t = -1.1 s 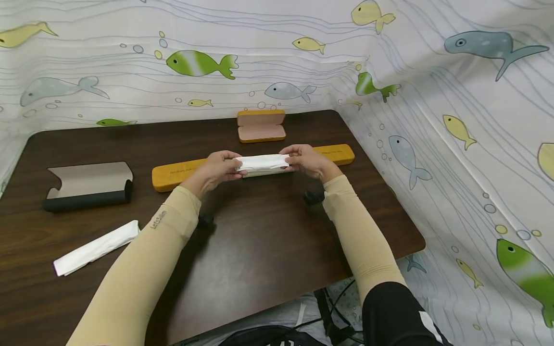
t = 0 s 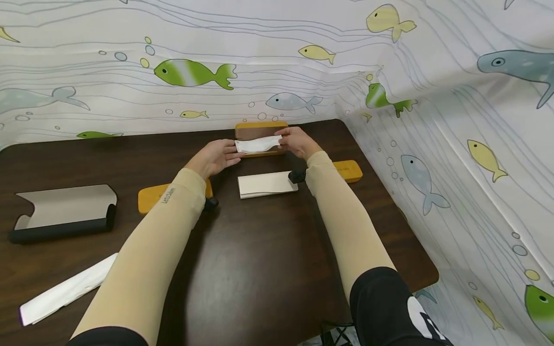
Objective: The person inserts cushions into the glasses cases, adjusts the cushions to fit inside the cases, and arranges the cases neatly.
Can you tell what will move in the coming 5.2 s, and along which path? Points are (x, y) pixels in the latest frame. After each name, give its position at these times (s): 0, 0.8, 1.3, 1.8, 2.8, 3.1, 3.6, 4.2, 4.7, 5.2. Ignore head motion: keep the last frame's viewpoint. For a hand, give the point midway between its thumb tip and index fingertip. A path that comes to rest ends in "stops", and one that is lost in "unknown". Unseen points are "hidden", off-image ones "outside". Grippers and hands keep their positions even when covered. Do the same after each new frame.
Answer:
yellow hinged glasses case: (261, 135) (261, 135) (261, 135) (261, 139) (262, 145) (262, 145) stops
long white paper cushion: (71, 289) (71, 289) (71, 289) (71, 289) (71, 289) (71, 289) (71, 289) (71, 289) (71, 289) (78, 279)
left hand: (227, 141) (237, 154) (234, 158) (230, 139) (231, 145) (230, 150) (230, 158) (220, 162) (169, 208) (57, 279)
right hand: (271, 137) (278, 137) (274, 156) (279, 131) (281, 138) (281, 143) (279, 149) (268, 147) (202, 196) (140, 251)

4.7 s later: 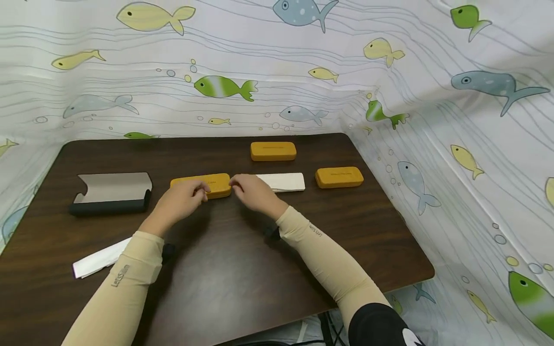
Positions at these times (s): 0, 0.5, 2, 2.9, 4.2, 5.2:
long white paper cushion: (104, 258) (126, 245) (111, 239) (115, 224) (105, 192) (108, 192)
left hand: (200, 192) (112, 241) (71, 254) (77, 224) (70, 186) (64, 187)
right hand: (225, 185) (174, 226) (133, 227) (135, 218) (124, 186) (128, 181)

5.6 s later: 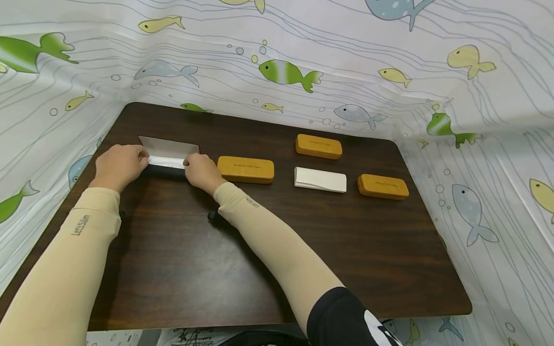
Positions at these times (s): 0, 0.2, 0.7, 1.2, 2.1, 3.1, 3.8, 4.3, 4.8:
black glasses case with grey lining: (166, 163) (166, 163) (166, 163) (166, 163) (163, 164) (163, 170) (161, 173) stops
left hand: (136, 156) (136, 157) (136, 158) (136, 158) (123, 134) (133, 151) (131, 160) (129, 178) (130, 178)
right hand: (179, 164) (178, 166) (178, 168) (178, 168) (186, 148) (186, 154) (178, 164) (181, 183) (183, 186)

